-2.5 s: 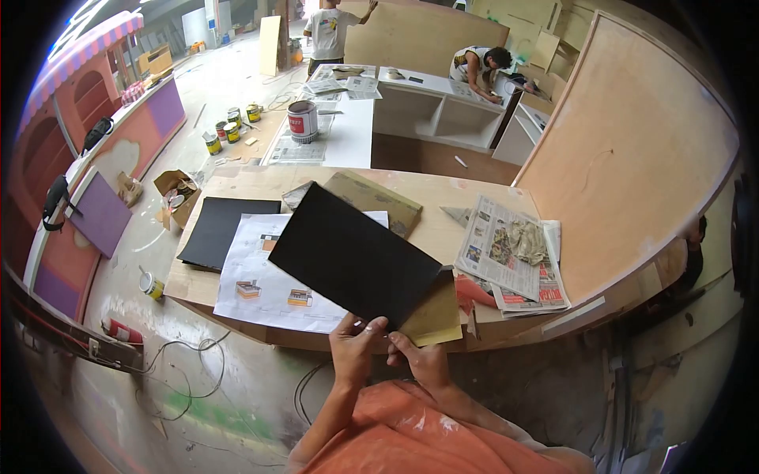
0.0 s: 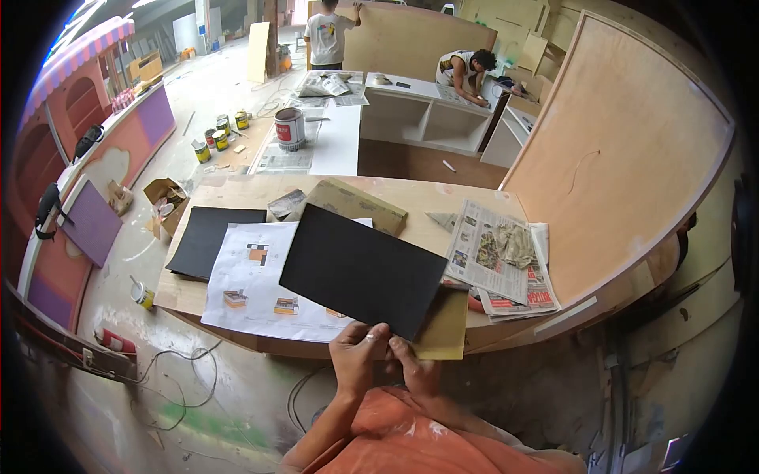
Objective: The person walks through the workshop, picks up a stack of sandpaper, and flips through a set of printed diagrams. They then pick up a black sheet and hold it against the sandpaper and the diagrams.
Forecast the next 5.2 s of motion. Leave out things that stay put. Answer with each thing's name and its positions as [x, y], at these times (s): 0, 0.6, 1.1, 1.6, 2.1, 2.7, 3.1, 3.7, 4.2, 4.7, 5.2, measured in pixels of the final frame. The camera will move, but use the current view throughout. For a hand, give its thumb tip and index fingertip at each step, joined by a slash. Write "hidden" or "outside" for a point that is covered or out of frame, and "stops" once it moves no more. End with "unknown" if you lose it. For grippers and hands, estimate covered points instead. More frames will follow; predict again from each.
black sandpaper sheet: [362, 271] [352, 287] [348, 287] [367, 278] [383, 292] [384, 292] [395, 286] [399, 299] [402, 299] [413, 299] [423, 298]
large yellow-backed sandpaper sheet: [439, 322] [442, 319] [442, 317] [431, 352] [447, 352] [455, 348] [428, 355] [394, 248] [427, 356] stops
left hand: [379, 324]/[377, 334] [373, 327]/[374, 342] [374, 325]/[378, 338] [376, 323]/[378, 343] [394, 333]/[395, 352] [386, 335]/[392, 355] [387, 326]/[385, 356] [391, 339]/[395, 361] [375, 331]/[382, 345] [382, 324]/[386, 356] [392, 327]/[397, 362]
right hand: [392, 347]/[386, 345] [399, 346]/[395, 347] [394, 337]/[387, 348] [388, 348]/[383, 342] [402, 350]/[392, 348] [403, 346]/[396, 351] [395, 348]/[389, 345] [423, 338]/[412, 352] [397, 347]/[392, 353] [393, 358]/[389, 355] [391, 360]/[384, 363]

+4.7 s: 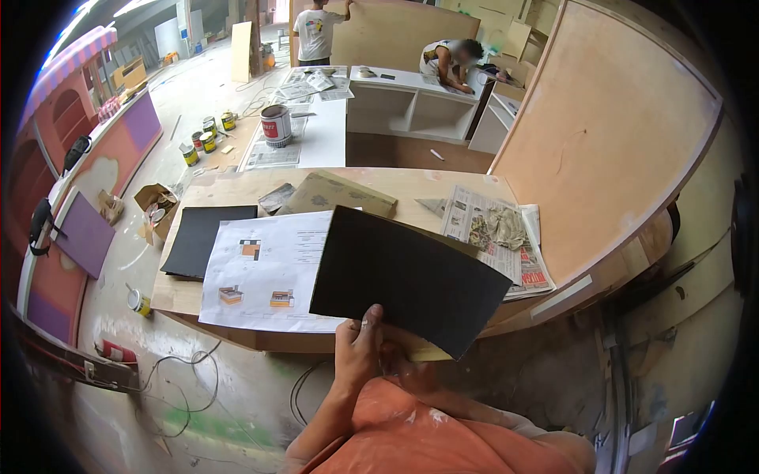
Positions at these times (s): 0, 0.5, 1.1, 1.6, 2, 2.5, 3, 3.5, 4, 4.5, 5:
black sandpaper sheet: [407, 281] [416, 280] [426, 284] [425, 284] [427, 278] [421, 268] [412, 276] [398, 263] [414, 272] [428, 277] [431, 277]
large yellow-backed sandpaper sheet: [420, 346] [420, 340] [426, 341] [427, 337] [425, 339] [445, 320] [432, 326] [424, 319] [426, 325] [419, 332] [403, 331]
left hand: [377, 307]/[383, 341] [387, 310]/[394, 346] [380, 317]/[383, 343] [380, 318]/[387, 344] [383, 315]/[383, 350] [389, 317]/[395, 336] [362, 325]/[369, 318] [344, 316]/[360, 311] [361, 313]/[373, 329] [373, 315]/[381, 336] [372, 314]/[384, 338]
right hand: [390, 343]/[386, 340] [389, 345]/[382, 348] [399, 328]/[392, 343] [396, 332]/[388, 336] [384, 349]/[379, 350] [407, 317]/[397, 325] [398, 319]/[390, 328] [393, 318]/[387, 326] [393, 328]/[388, 332] [394, 339]/[391, 338] [388, 351]/[385, 354]

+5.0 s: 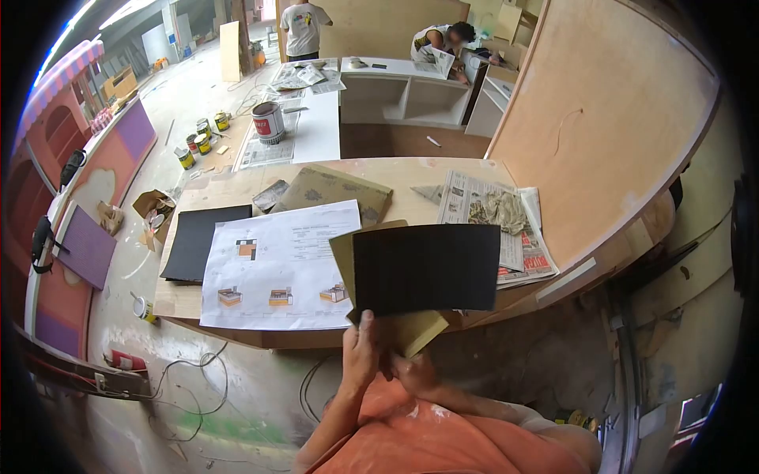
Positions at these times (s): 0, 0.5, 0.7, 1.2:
black sandpaper sheet: [426, 269] [378, 258] [366, 264] [360, 281]
large yellow-backed sandpaper sheet: [401, 325] [300, 242] [300, 244] [293, 298]
small yellow sandpaper piece: hidden [454, 290] [460, 254] [453, 254]
left hand: [367, 309]/[382, 333] [317, 284]/[333, 284] [305, 266]/[307, 263] [237, 280]/[242, 266]
right hand: [387, 346]/[384, 349] [423, 302]/[417, 309] [453, 266]/[440, 274] [388, 309]/[385, 288]

